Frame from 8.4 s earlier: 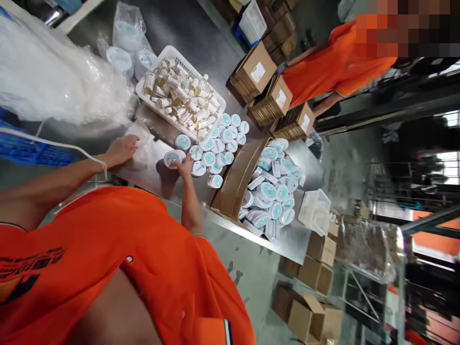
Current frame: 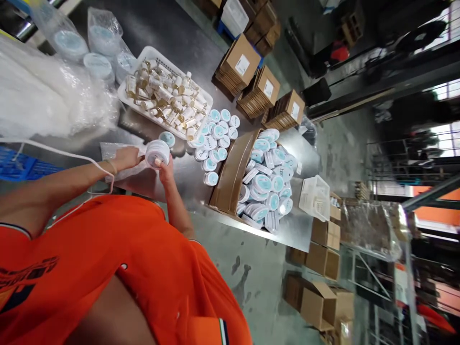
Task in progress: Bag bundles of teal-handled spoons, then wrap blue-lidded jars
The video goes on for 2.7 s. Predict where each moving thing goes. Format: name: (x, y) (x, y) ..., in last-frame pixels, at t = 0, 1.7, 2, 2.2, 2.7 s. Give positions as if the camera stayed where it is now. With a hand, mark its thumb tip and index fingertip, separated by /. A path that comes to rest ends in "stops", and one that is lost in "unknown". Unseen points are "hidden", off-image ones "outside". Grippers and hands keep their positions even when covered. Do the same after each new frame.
stack of round white and teal discs: (157, 153) (147, 164) (143, 165) (140, 164) (136, 160)
clear plastic bag: (119, 158) (114, 162) (114, 162) (113, 161) (109, 161)
left hand: (141, 157)/(136, 157) (143, 173)/(144, 160) (136, 169)/(138, 153) stops
right hand: (156, 156)/(163, 153) (139, 171)/(153, 160) (141, 173)/(146, 163) (139, 173)/(143, 161) (133, 167)/(135, 154)

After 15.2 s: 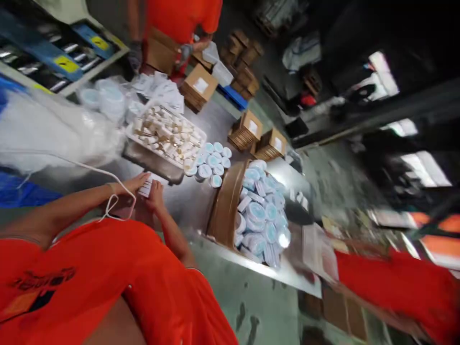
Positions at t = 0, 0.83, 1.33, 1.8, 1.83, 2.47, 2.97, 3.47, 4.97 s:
stack of round white and teal discs: (147, 186) (158, 189) (157, 188) (167, 192) (169, 192) (154, 184) (151, 183) (151, 184) (149, 174)
clear plastic bag: hidden hidden (15, 94) (132, 178) (131, 178) (132, 172) (132, 172) (132, 172) (148, 175)
left hand: (137, 190)/(147, 178) (9, 116)/(12, 118) (34, 110)/(26, 82) (138, 179)/(144, 180) (138, 182)/(143, 184) (142, 188)/(149, 177) (146, 185)/(154, 178) (144, 187)/(154, 177) (151, 169)/(158, 154)
right hand: (143, 198)/(150, 182) (155, 196)/(161, 182) (153, 197)/(160, 182) (158, 193)/(173, 187) (160, 193)/(176, 188) (147, 184)/(162, 181) (144, 186)/(154, 176) (142, 187)/(150, 178) unknown

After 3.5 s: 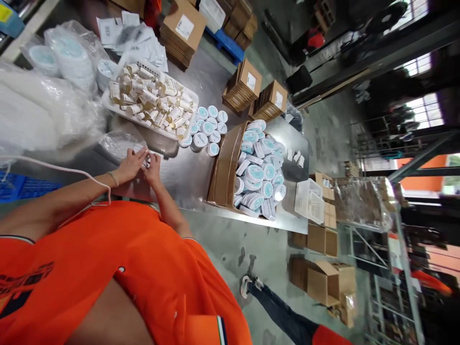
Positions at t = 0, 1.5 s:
stack of round white and teal discs: (147, 160) (142, 149)
clear plastic bag: (121, 145) (139, 149)
left hand: (140, 164)/(148, 153) (142, 143)/(146, 126)

